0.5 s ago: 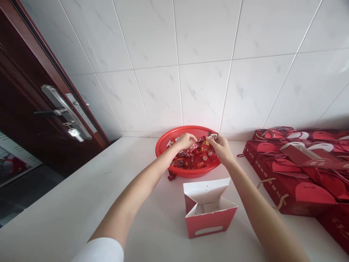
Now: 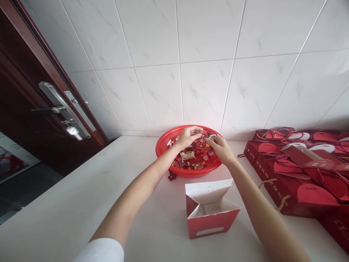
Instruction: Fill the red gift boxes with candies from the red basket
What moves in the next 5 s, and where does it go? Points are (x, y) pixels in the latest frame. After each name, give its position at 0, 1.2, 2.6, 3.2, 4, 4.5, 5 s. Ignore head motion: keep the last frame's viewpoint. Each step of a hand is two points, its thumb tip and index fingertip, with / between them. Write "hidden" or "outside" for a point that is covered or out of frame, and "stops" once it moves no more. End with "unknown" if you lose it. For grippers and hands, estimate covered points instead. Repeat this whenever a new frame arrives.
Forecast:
open red gift box: (211, 214) (211, 214) (211, 214) (211, 214) (211, 214) (200, 193) (203, 189)
bunch of wrapped candies: (210, 138) (212, 137) (212, 136) (211, 137) (238, 127) (215, 152) (206, 154)
orange-red wrapped candy: hidden hidden hidden (200, 155) (210, 183) hidden hidden
left hand: (203, 134)/(204, 132) (198, 165)/(199, 164) (191, 159)/(191, 158) (197, 162)/(202, 159) (209, 190)/(215, 177) (197, 164)/(198, 164) (195, 160)/(196, 159)
right hand: (204, 137)/(207, 140) (207, 135)/(211, 138) (208, 135)/(211, 138) (207, 136)/(211, 138) (235, 125)/(236, 125) (211, 154)/(217, 155) (195, 162)/(212, 161)

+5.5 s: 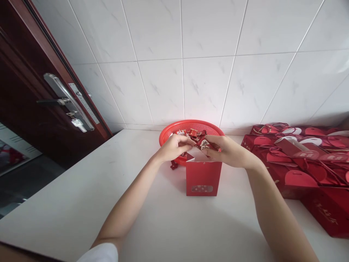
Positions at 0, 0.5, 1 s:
bunch of wrapped candies: (205, 145) (200, 158) hidden
right hand: (204, 149)/(213, 152) (202, 159)/(195, 163) (205, 152)/(198, 152)

